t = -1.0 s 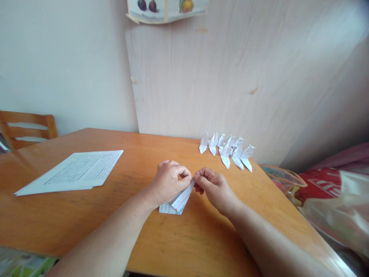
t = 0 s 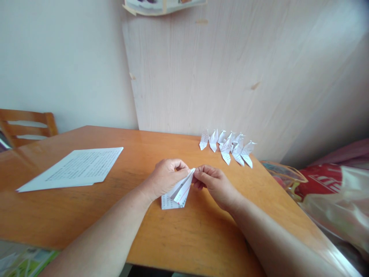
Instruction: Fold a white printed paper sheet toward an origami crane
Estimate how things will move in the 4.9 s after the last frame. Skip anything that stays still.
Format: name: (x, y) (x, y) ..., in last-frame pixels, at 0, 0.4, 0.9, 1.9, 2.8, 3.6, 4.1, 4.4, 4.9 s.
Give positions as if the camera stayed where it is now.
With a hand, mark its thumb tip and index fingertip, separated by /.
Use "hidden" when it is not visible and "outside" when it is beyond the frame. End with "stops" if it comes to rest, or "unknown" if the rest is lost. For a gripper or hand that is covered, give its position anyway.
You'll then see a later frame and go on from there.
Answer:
partly folded white printed paper: (179, 192) (179, 192) (179, 193) (180, 194) (190, 176) (191, 177) (192, 171) (193, 181) (191, 189)
right hand: (195, 173)/(195, 180) (194, 172)/(195, 179) (193, 173)/(195, 180) (194, 172)/(196, 179) (210, 160)/(209, 165) (210, 159)/(209, 165) (201, 166)/(200, 172) (199, 170)/(200, 175) (193, 176)/(195, 182)

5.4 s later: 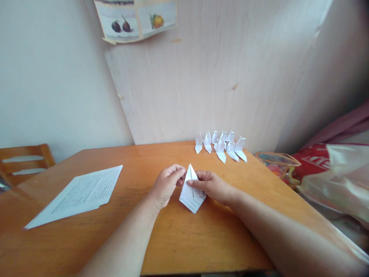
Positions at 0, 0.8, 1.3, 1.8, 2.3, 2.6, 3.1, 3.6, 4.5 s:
partly folded white printed paper: (192, 191) (195, 195) (195, 196) (195, 197) (196, 198) (196, 198) (194, 201) (194, 201) (192, 199)
left hand: (187, 170)/(186, 176) (187, 172)/(188, 176) (187, 174)/(189, 176) (188, 175)/(189, 176) (186, 176)/(188, 177) (187, 177)/(188, 176) (187, 179)/(184, 175) (189, 180)/(187, 178) (189, 175)/(187, 175)
right hand: (189, 183)/(186, 184) (190, 187)/(188, 188) (190, 189)/(189, 189) (190, 189)/(189, 190) (191, 191)/(191, 192) (191, 191)/(191, 192) (191, 186)/(191, 188) (193, 180)/(196, 184) (192, 178)/(195, 182)

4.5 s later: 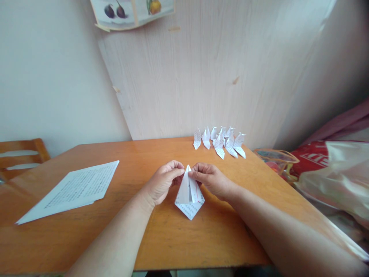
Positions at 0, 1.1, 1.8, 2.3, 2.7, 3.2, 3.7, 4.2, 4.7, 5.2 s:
partly folded white printed paper: (189, 195) (190, 178) (192, 190) (189, 191) (188, 191) (188, 192) (191, 190) (197, 188) (195, 190) (189, 192)
left hand: (186, 170)/(184, 171) (178, 173)/(176, 172) (177, 191)/(181, 194) (176, 199)/(181, 200) (174, 198)/(180, 198) (174, 199)/(180, 198) (182, 197)/(180, 197) (180, 196)/(182, 195) (179, 197)/(184, 196) (183, 192)/(187, 194)
right hand: (189, 174)/(193, 178) (195, 169)/(196, 163) (195, 182)/(195, 184) (198, 192)/(195, 192) (198, 194)/(196, 192) (198, 193)/(197, 193) (201, 190)/(200, 191) (205, 174)/(205, 176) (194, 179)/(190, 175) (193, 192)/(188, 177)

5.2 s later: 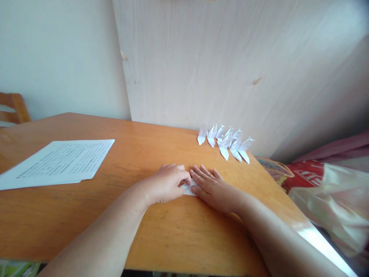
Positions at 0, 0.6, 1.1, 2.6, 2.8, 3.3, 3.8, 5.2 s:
partly folded white printed paper: (190, 189) (201, 186) (202, 188) (194, 176) (192, 176) (191, 172) stops
left hand: (185, 187)/(188, 190) (180, 189)/(194, 190) (185, 188)/(194, 190) (188, 183)/(197, 181) (185, 183)/(189, 183) (185, 182)/(184, 185) (185, 178)/(179, 184) (186, 176)/(188, 176)
right hand: (194, 189)/(190, 172) (208, 170)/(211, 177) (206, 178)/(210, 181) (203, 183)/(196, 181) (202, 184)/(197, 186) (201, 182)/(199, 185) (200, 176)/(199, 179) (199, 177)/(199, 176)

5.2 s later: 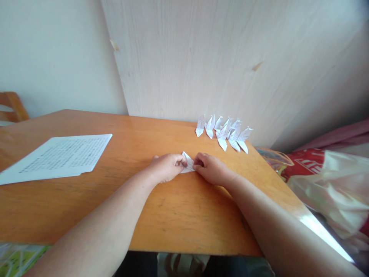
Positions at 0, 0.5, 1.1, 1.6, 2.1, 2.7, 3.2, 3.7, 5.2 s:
left hand: (183, 167)/(185, 167) (186, 169)/(185, 167) (187, 169)/(186, 168) (186, 170)/(185, 167) (186, 169)/(186, 169) (191, 170)/(185, 168) (182, 174)/(189, 169) (185, 171)/(188, 168) (177, 175)/(188, 169)
right hand: (196, 167)/(196, 166) (197, 166)/(196, 167) (192, 168)/(198, 167) (203, 168)/(199, 167) (198, 167)/(201, 168) (197, 169)/(200, 168) (196, 168)/(199, 167) (198, 169)/(199, 168) (205, 171)/(200, 168)

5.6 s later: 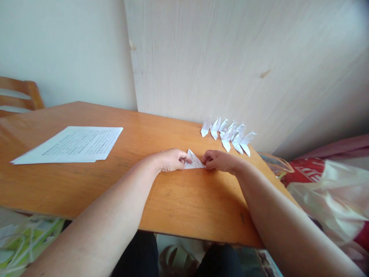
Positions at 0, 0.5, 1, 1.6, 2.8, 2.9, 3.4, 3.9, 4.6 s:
partly folded white printed paper: (194, 161) (194, 161) (194, 160) (194, 151) (196, 152) (194, 156) (195, 162) (194, 161) (193, 159)
left hand: (182, 169)/(192, 164) (184, 168)/(191, 163) (186, 162)/(187, 161) (199, 163)/(200, 154) (190, 154)/(197, 149) (188, 157)/(198, 153) (188, 166)/(193, 165) (188, 169)/(190, 169) (190, 164)/(185, 168)
right hand: (210, 168)/(205, 165) (208, 165)/(205, 163) (200, 166)/(201, 165) (201, 146)/(196, 159) (205, 143)/(197, 156) (200, 150)/(197, 160) (203, 167)/(200, 164) (202, 173)/(199, 173) (198, 166)/(200, 170)

